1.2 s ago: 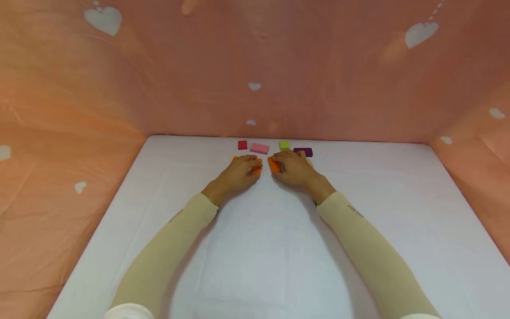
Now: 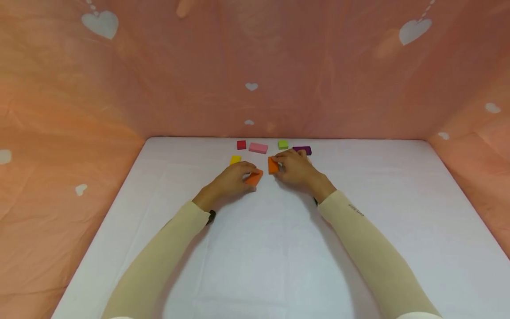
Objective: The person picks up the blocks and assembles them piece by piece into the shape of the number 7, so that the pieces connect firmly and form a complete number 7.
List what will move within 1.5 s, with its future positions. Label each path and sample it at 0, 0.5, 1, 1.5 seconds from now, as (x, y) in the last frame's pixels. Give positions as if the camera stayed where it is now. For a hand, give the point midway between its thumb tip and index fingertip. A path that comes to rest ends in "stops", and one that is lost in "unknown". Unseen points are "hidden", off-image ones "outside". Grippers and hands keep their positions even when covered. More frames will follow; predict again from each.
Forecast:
orange rectangular block: (254, 178) (248, 203) (249, 218) (250, 215)
orange rectangular block: (273, 166) (272, 166) (270, 168) (269, 183)
left hand: (255, 181) (247, 208) (248, 221) (249, 218)
right hand: (270, 166) (269, 168) (267, 168) (267, 183)

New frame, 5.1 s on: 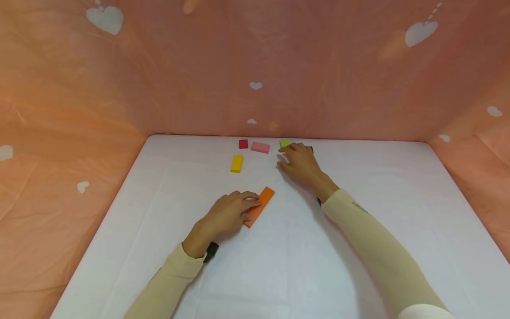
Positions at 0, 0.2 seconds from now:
right hand: (276, 157) (285, 151)

